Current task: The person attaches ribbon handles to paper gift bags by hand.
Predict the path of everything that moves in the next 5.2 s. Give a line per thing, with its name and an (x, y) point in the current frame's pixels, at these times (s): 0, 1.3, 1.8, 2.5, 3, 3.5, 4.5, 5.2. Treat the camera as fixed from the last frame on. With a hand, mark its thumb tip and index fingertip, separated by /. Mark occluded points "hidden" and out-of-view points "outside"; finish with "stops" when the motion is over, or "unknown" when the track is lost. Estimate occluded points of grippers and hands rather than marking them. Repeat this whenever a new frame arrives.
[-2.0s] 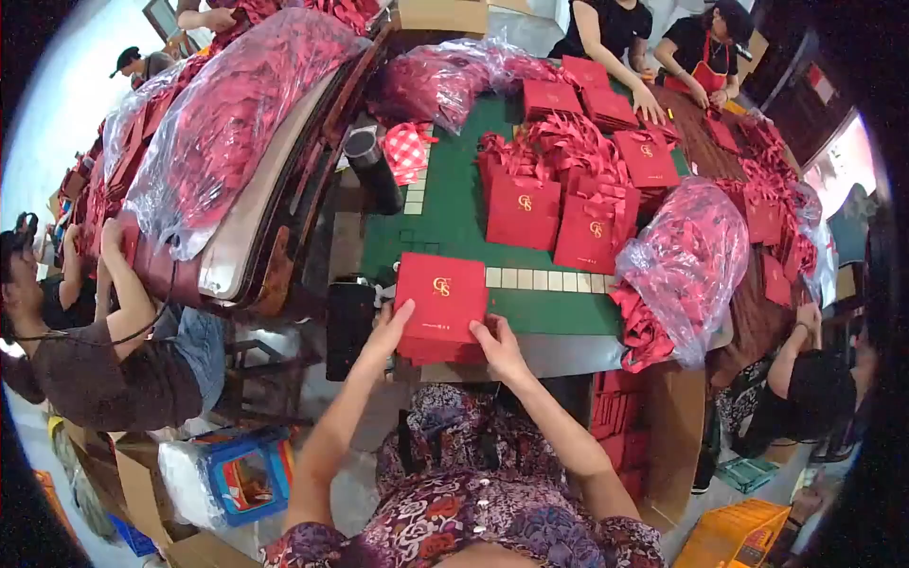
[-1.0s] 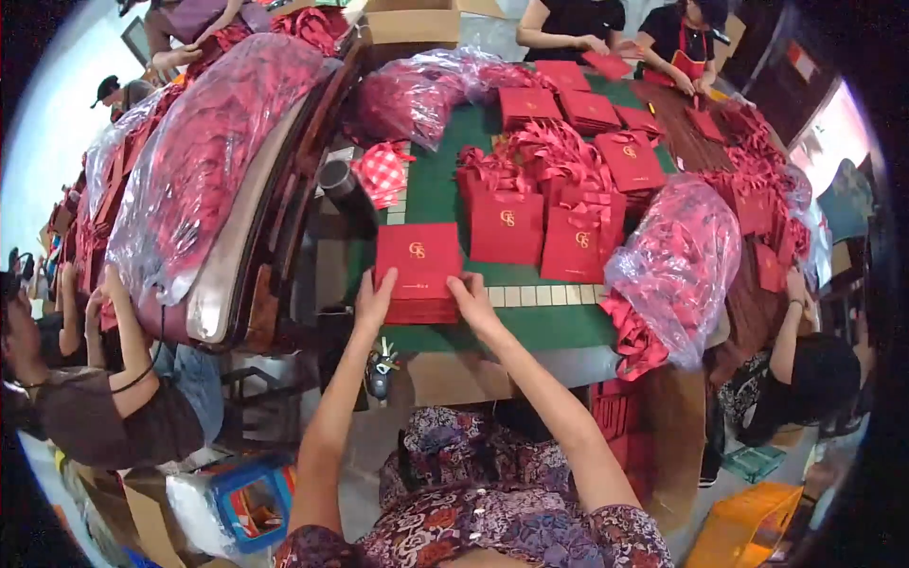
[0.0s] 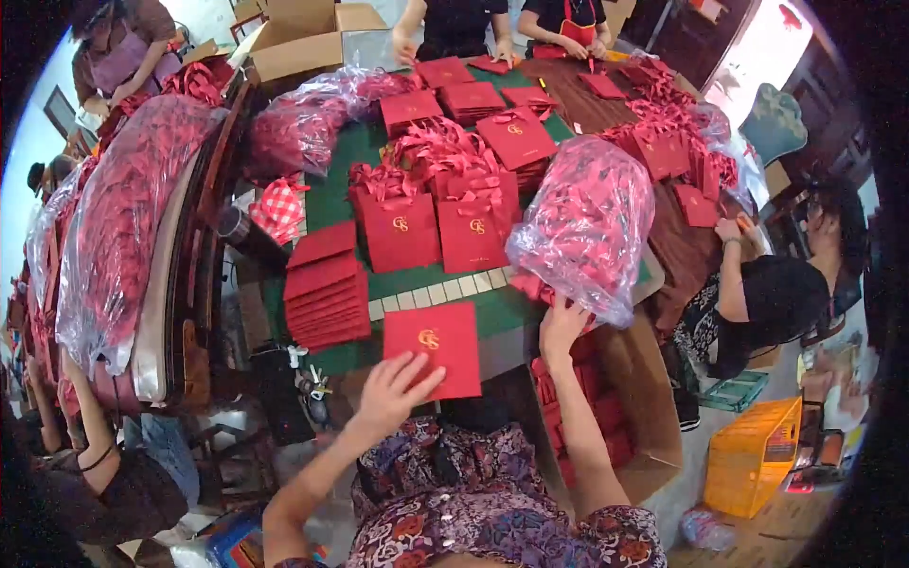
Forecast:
red paper gift bag with gold logo: (432, 351) (425, 356) (425, 356) (431, 362) (433, 358) (433, 361) (436, 377) (432, 363)
red ribbon handle: hidden (469, 345) (472, 321) (465, 328) (463, 326) (453, 336) (466, 363) (451, 335)
left hand: (409, 389)/(431, 370) (439, 340)/(447, 337) (452, 357)/(451, 347) (436, 352)/(429, 332) (429, 348)/(433, 334) (441, 349)/(433, 337) (445, 367)/(441, 356) (434, 337)/(428, 324)
right hand: (556, 308)/(561, 285) (452, 376)/(442, 359) (454, 348)/(455, 340) (449, 342)/(450, 338) (444, 340)/(449, 338) (457, 329)/(458, 329) (444, 337)/(446, 337) (474, 369)/(477, 366)

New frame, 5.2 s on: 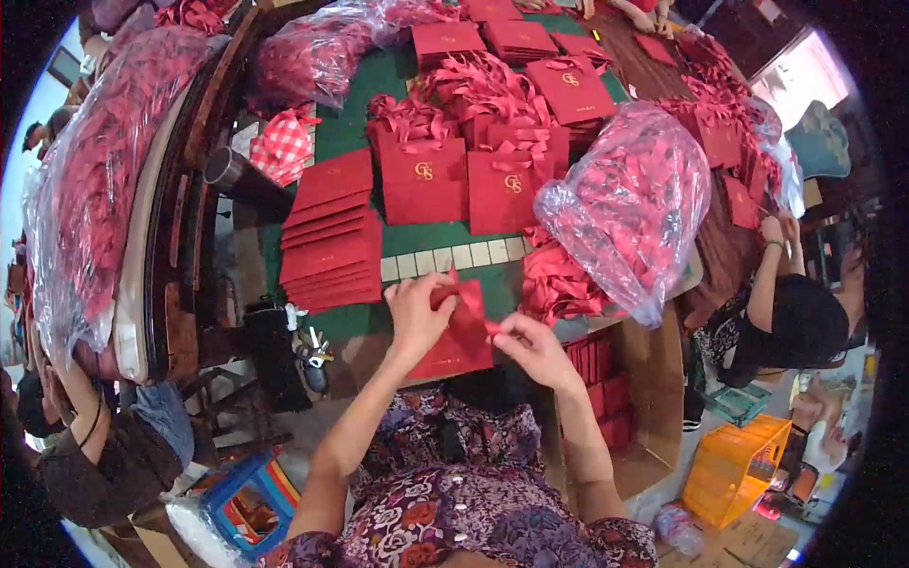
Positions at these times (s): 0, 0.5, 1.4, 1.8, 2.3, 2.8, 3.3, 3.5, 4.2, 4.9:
red paper gift bag with gold logo: (450, 338) (448, 338) (448, 338) (449, 338) (437, 352) (449, 351) (449, 349) (452, 347) stops
red ribbon handle: (473, 304) (494, 312) (472, 303) (471, 298) (454, 308) (452, 304) (463, 299) (460, 301) (463, 306) (495, 347)
left hand: (453, 302)/(448, 286) (492, 349)/(477, 320) (450, 349)/(438, 327) (438, 318)/(445, 291) (427, 327)/(430, 319) (428, 328)/(428, 324) (439, 330)/(424, 320) (433, 329)/(422, 318) (432, 321)/(424, 313) (428, 325)/(424, 310)
right hand: (494, 347)/(498, 343) (509, 291)/(501, 291) (455, 356)/(448, 339) (464, 340)/(468, 332) (442, 334)/(449, 329) (438, 339)/(449, 335) (462, 339)/(462, 326) (466, 335)/(462, 331) (504, 330)/(506, 321) (509, 363)/(508, 352)

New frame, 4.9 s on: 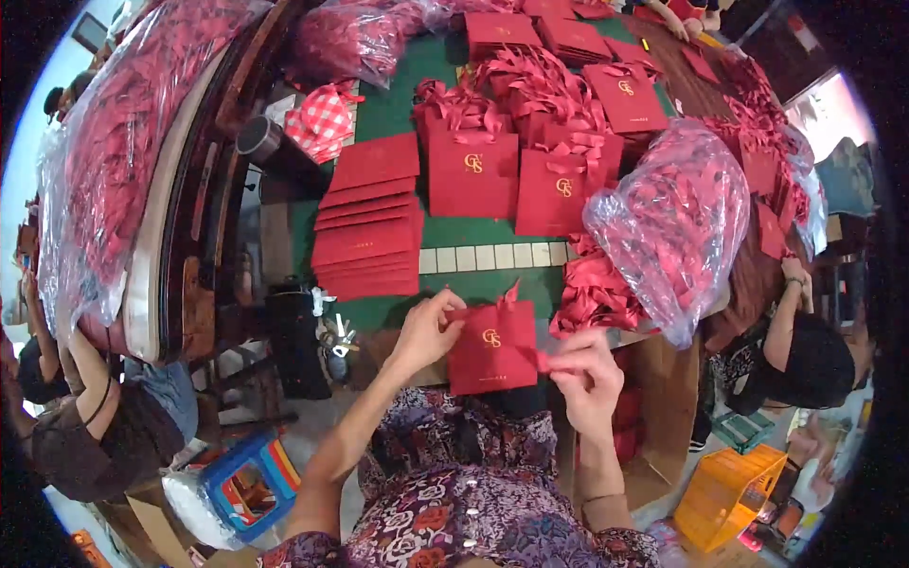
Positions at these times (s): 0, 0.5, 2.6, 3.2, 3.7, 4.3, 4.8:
red paper gift bag with gold logo: (491, 346) (495, 346) (475, 357) (482, 355) (491, 334) (449, 331) (477, 332)
red ribbon handle: (534, 355) (493, 311) (488, 321) (498, 317) (503, 303) (503, 281) (509, 270)
left hand: (458, 322)/(455, 307) (461, 325)/(458, 309) (467, 302)/(459, 292) (489, 304)/(482, 302) (473, 342)/(460, 296) (434, 353)/(414, 319) (501, 382)/(508, 349)
right hand: (546, 372)/(547, 361) (485, 335)/(490, 329) (515, 291)/(528, 295) (499, 295)/(500, 290) (529, 277)/(524, 278) (556, 274)/(561, 264) (536, 329)/(541, 323)

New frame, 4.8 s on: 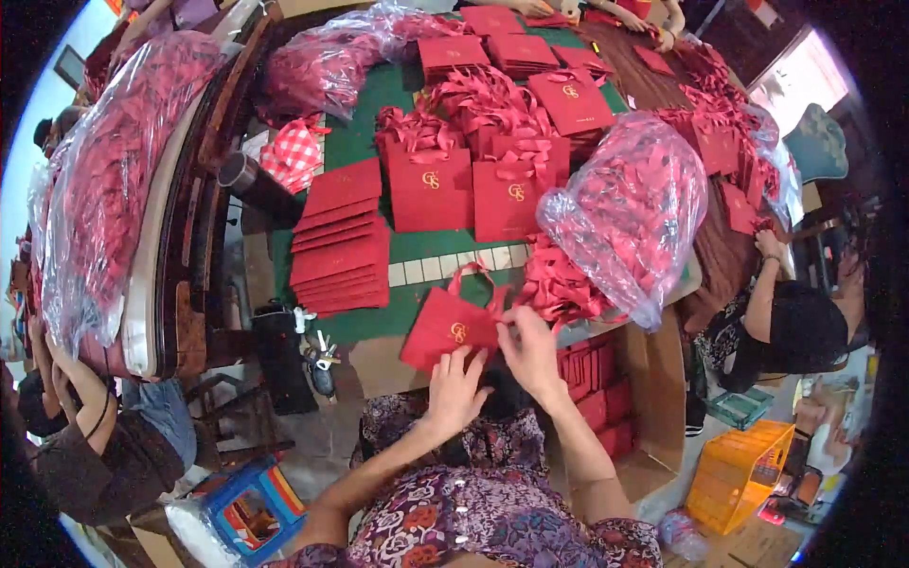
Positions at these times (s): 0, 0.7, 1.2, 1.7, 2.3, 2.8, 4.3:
red paper gift bag with gold logo: (452, 337) (454, 336) (454, 336) (459, 345) (462, 352) (459, 354) (456, 355)
red ribbon handle: (477, 275) (474, 273) (474, 273) (478, 277) (470, 287) (462, 288) (456, 293)
red ribbon handle: (523, 310) (524, 330) (534, 332) (543, 332) (543, 333) (536, 331) (489, 322)
left hand: (481, 383)/(482, 349) (456, 337)/(460, 337) (481, 351)/(475, 340) (470, 333)/(478, 305) (465, 334)/(475, 319) (461, 333)/(469, 323) (459, 335)/(468, 323)
right hand: (507, 327)/(511, 321) (474, 366)/(471, 356) (488, 345)/(487, 337) (497, 335)/(502, 331) (487, 334)/(493, 334) (482, 332)/(489, 335) (479, 335)/(487, 336)

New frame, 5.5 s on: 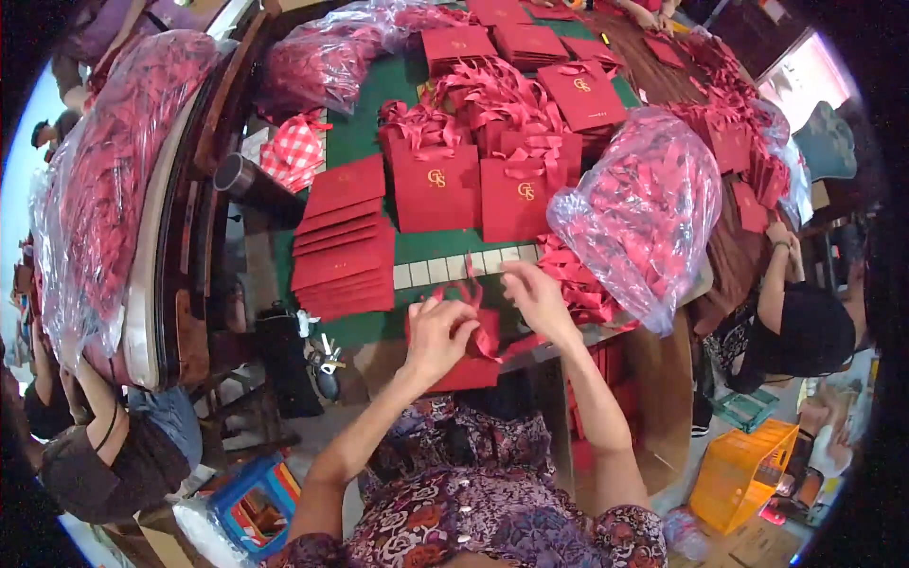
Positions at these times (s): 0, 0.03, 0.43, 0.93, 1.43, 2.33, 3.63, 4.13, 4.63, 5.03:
red paper gift bag with gold logo: (454, 349) (451, 349) (451, 336) (447, 337) (447, 337) (461, 345) (464, 354) (468, 361) stops
red ribbon handle: (462, 288) (457, 288) (451, 272) (445, 276) (445, 276) (449, 281) (460, 290) (443, 302) (450, 288) (442, 285)
red ribbon handle: (497, 345) (493, 343) (478, 325) (469, 339) (470, 306) (464, 305) (456, 328) (469, 334) (474, 327) (484, 330)
left hand: (475, 327)/(471, 322) (472, 323)/(467, 318) (458, 298)/(454, 290) (451, 363)/(455, 364) (436, 342)/(429, 332) (432, 335)/(427, 319) (451, 339)/(443, 326) (454, 339)/(447, 334) (458, 316)/(447, 309) (452, 312)/(446, 310)
right hand: (496, 280)/(494, 278) (497, 280)/(495, 277) (497, 341)/(504, 334) (489, 298)/(497, 297) (439, 353)/(439, 339) (448, 335)/(455, 331) (463, 320)/(463, 313) (455, 298)/(461, 297) (472, 307)/(481, 301) (483, 299)/(488, 299)

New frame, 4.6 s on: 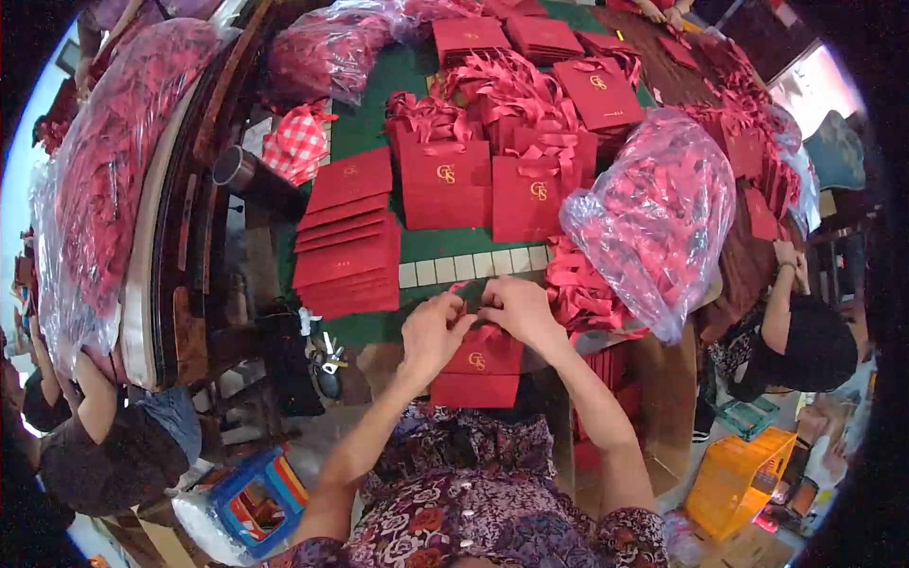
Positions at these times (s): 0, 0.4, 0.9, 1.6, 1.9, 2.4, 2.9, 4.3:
red paper gift bag with gold logo: (477, 366) (476, 365) (474, 360) (473, 356) (431, 218) (450, 188) (444, 195) (444, 195)
red ribbon handle: (462, 288) (454, 285) (472, 292) (492, 280) (430, 148) (448, 138) hidden hidden
red ribbon handle: (484, 329) (495, 333) (491, 342) (497, 298) (435, 173) (452, 152) (443, 157) (443, 157)
red paper gift bag with gold logo: hidden hidden hidden (351, 178) (351, 178) (351, 178) (352, 176) (444, 344)
red ribbon handle: hidden hidden hidden hidden hidden hidden (570, 295) (527, 332)
left hand: (469, 317)/(457, 309) (462, 312)/(457, 310) (473, 315)/(472, 314) (453, 361)/(432, 312) (418, 240)/(383, 195) (433, 193)/(397, 150) (382, 210)/(358, 164) (468, 386)/(486, 355)
right hand: (483, 309)/(493, 302) (495, 301)/(500, 301) (483, 314)/(483, 311) (516, 242)/(513, 240) (548, 281)/(545, 271) (555, 339)/(555, 332) (567, 305)/(569, 293) (497, 360)/(505, 352)

